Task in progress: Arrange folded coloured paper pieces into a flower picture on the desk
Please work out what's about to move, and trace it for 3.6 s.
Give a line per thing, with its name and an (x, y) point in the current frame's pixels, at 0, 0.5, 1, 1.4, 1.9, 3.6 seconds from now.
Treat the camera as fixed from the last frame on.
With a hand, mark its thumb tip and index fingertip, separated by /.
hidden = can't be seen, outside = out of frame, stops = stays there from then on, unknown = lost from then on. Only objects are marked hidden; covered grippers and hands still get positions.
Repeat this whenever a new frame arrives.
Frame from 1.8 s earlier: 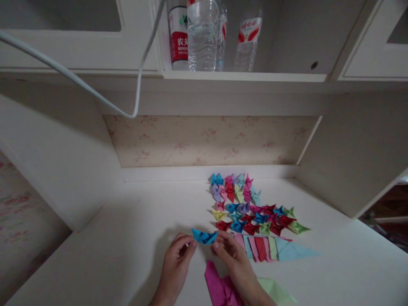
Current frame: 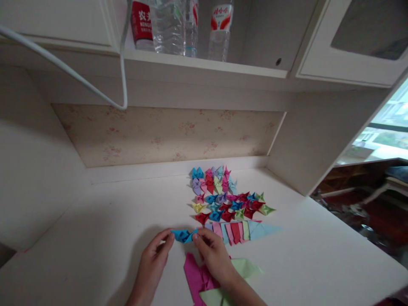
left hand: (175, 236)/(173, 231) (173, 234)/(174, 231) (175, 235)/(176, 234) (172, 235)/(174, 237) (171, 234)/(174, 235) (179, 236)/(178, 241)
right hand: (194, 234)/(192, 241) (197, 230)/(199, 245) (198, 229)/(196, 244) (199, 228)/(197, 243) (201, 226)/(196, 235) unknown

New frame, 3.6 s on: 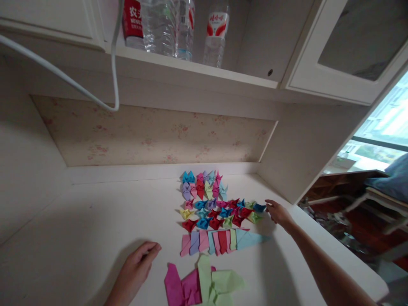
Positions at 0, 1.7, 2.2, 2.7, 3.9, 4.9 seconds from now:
magenta paper pinwheel: (184, 287) (184, 287) (184, 287) outside (74, 220) (65, 203)
light green paper pinwheel: (218, 285) (218, 285) (218, 285) outside (112, 207) (100, 195)
left hand: (161, 246)/(160, 250) (160, 245)/(150, 263) (176, 286)/(179, 270) outside (103, 221)/(104, 213) (85, 213)/(88, 205)

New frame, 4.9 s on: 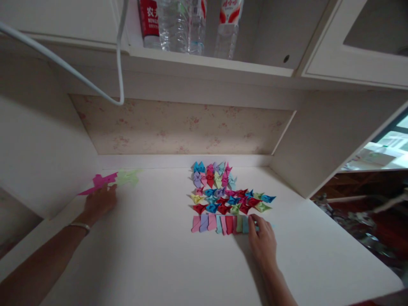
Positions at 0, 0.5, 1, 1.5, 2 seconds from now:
stack of coloured paper triangles: (226, 224) (224, 225) (218, 239) (205, 244) (199, 247)
left hand: (115, 192)/(117, 186) (206, 234)/(207, 224) (195, 250)/(210, 238) (183, 260)/(200, 248) (175, 256)/(188, 250)
right hand: (250, 220)/(249, 219) (249, 228)/(244, 215) (239, 242)/(233, 231) (222, 258)/(215, 240) (216, 268)/(210, 234)

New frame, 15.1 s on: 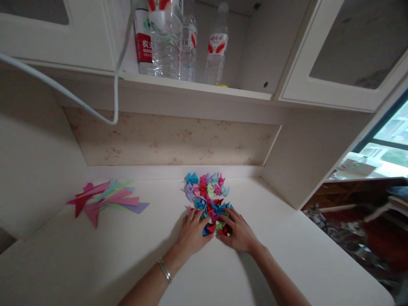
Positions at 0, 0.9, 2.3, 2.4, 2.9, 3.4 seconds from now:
bunch of colourful folded paper pieces: (212, 216) (211, 215) (203, 217) (202, 217) (210, 217) (211, 217)
left hand: (211, 234)/(211, 218) (209, 231)/(213, 215) (157, 227)/(167, 218) (158, 229)/(169, 219) (200, 236)/(198, 219) (203, 231)/(200, 219)
right hand: (220, 236)/(219, 215) (220, 233)/(217, 219) (219, 232)/(221, 221) (218, 233)/(220, 222) (223, 237)/(226, 227) (221, 238)/(222, 220)

